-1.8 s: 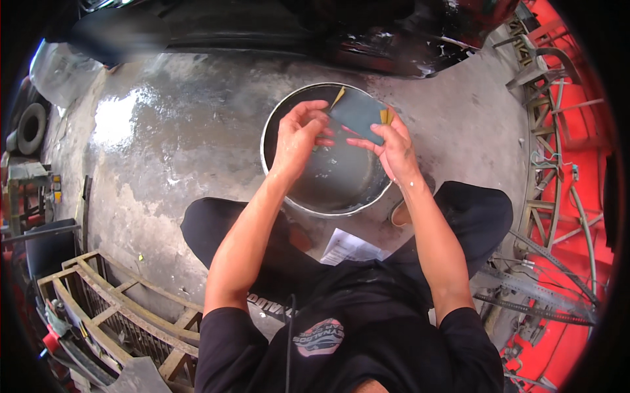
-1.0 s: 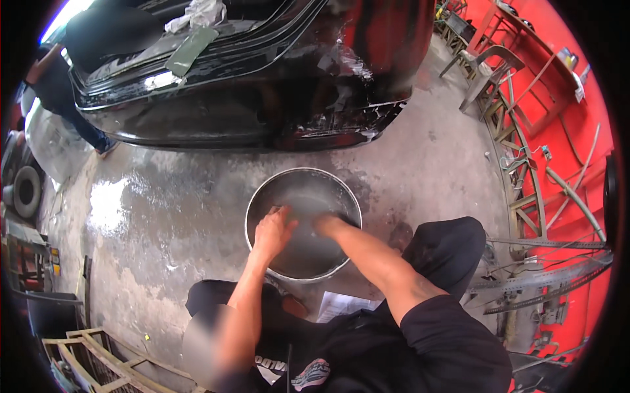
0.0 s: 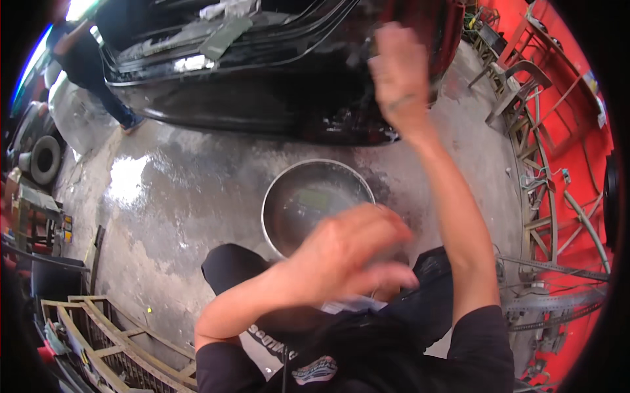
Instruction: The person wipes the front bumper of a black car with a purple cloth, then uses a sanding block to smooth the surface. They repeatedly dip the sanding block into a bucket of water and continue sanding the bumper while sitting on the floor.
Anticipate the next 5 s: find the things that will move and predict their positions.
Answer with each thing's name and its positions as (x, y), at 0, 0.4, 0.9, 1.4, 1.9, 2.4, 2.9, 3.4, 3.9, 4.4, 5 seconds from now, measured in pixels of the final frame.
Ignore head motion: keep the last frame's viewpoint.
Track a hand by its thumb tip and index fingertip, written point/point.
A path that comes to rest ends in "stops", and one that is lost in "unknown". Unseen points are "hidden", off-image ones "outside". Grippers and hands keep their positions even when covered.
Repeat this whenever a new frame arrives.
yellow sanding block wrapped in grey sandpaper: (392, 54) (378, 65) (329, 52) (398, 70) (396, 20) (453, 25) (387, 58) (421, 54) (460, 18) (423, 18) (405, 14)
left hand: (401, 269)/(398, 235) (288, 195)/(281, 169) (282, 194)/(278, 170) (279, 197)/(273, 174) (278, 195)/(274, 172) (279, 193)/(274, 172) (271, 199)/(265, 177) (272, 197)/(266, 175) stops
right hand: (378, 63)/(388, 34) (360, 91)/(361, 56) (326, 81)/(324, 43) (375, 78)/(383, 46) (377, 45)/(390, 14) (431, 18)/(452, 11) (369, 56)/(398, 34) (406, 56)/(430, 41) (442, 15)/(458, 6) (399, 18)/(424, 4) (384, 32)/(391, 2)

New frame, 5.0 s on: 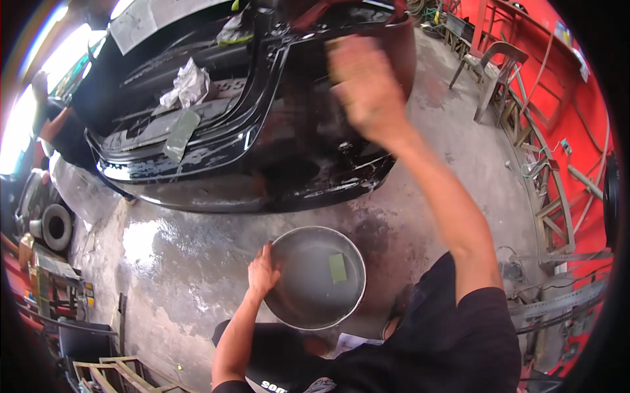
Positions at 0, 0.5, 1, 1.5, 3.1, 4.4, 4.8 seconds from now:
yellow sanding block wrapped in grey sandpaper: (352, 62) (371, 58) (316, 58) (321, 75) (298, 133) (388, 98) (388, 45)
right hand: (336, 89)/(333, 53) (347, 84)/(349, 46) (319, 91)/(309, 53) (338, 111)/(320, 75) (304, 166)/(283, 137) (362, 112)/(359, 79) (359, 68)/(372, 36)

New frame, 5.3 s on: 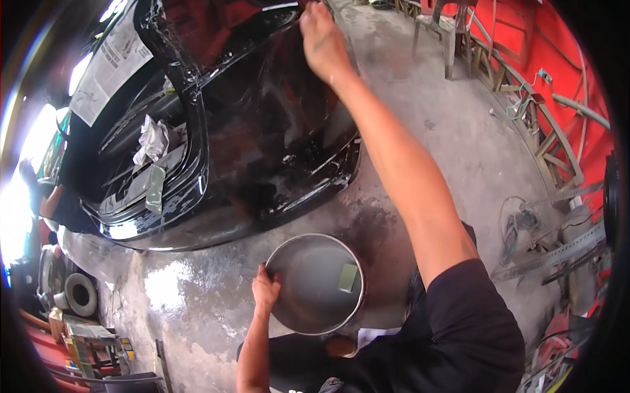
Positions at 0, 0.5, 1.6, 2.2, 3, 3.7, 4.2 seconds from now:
yellow sanding block wrapped in grey sandpaper: (314, 22) (318, 36) (317, 12) (320, 14) (325, 12) stops
right hand: (292, 32)/(302, 10) (298, 48)/(313, 27) (304, 24)/(304, 9) (300, 30)/(311, 10) (316, 17)/(313, 7) (315, 21)/(313, 8) (316, 16)/(316, 5)

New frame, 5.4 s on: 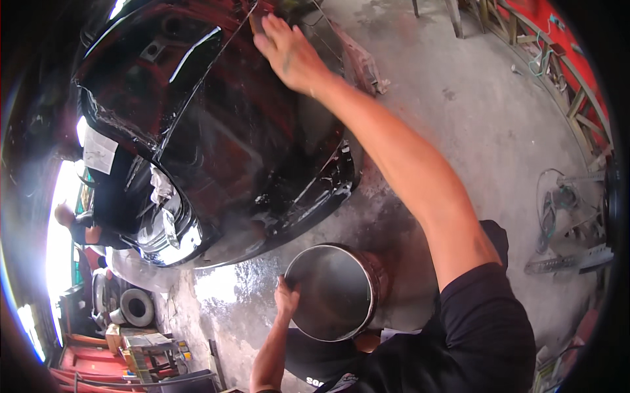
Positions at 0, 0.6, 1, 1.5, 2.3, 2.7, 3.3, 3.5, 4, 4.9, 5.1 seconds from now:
yellow sanding block wrapped in grey sandpaper: (270, 34) (266, 114) (245, 92) (248, 27) (267, 17) (267, 12) (270, 36) (268, 19) (271, 113) (242, 142) (235, 77)
right hand: (257, 53)/(266, 28) (262, 129)/(264, 88) (237, 117)/(235, 79) (233, 55)/(242, 27) (258, 34)/(256, 16) (260, 26)/(255, 11) (263, 45)/(257, 29) (256, 30)/(255, 12) (255, 127)/(260, 88) (237, 161)/(228, 124) (220, 118)/(221, 77)

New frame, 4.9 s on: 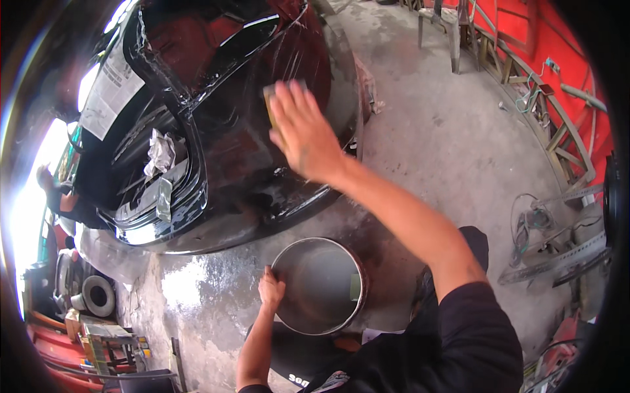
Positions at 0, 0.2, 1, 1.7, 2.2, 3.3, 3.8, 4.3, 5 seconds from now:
yellow sanding block wrapped in grey sandpaper: (286, 106) (298, 49) (311, 112) (293, 145) (312, 121) (254, 83) (295, 81) (253, 119) (288, 151)
right hand: (274, 124)/(279, 86) (271, 80)/(285, 45) (290, 124)/(311, 93) (292, 180)/(271, 150) (301, 146)/(280, 119) (277, 105)/(241, 87) (300, 104)/(264, 85) (273, 146)/(244, 126) (295, 174)/(265, 158)

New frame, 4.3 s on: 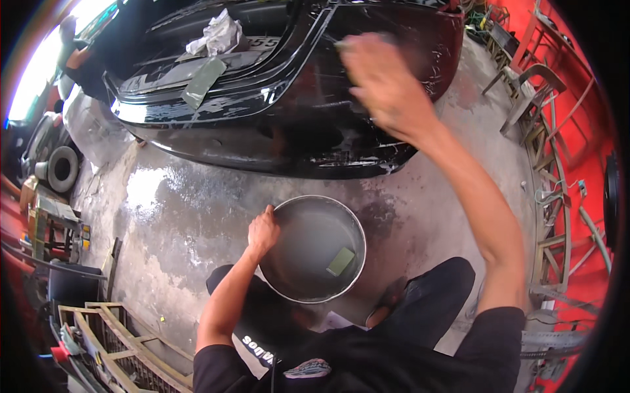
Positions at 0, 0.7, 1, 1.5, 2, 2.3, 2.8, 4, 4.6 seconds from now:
yellow sanding block wrapped in grey sandpaper: (364, 59) (378, 108) (295, 112) (339, 107) (340, 67) (371, 29) (423, 99) hidden (332, 232)
left hand: (270, 223)/(271, 214) (271, 225)/(271, 216) (273, 225)/(273, 214) (273, 226)/(272, 215) (275, 224)/(274, 214) (276, 225)/(275, 215) (290, 241)/(288, 229) (313, 265)/(312, 257) (317, 230)/(329, 219)
right hand: (364, 95)/(353, 58) (366, 133)/(352, 101) (315, 141)/(299, 109) (333, 136)/(320, 103) (332, 105)/(316, 70) (359, 61)/(346, 27) (408, 116)/(408, 85) (318, 245)/(315, 239) (340, 234)/(332, 222)

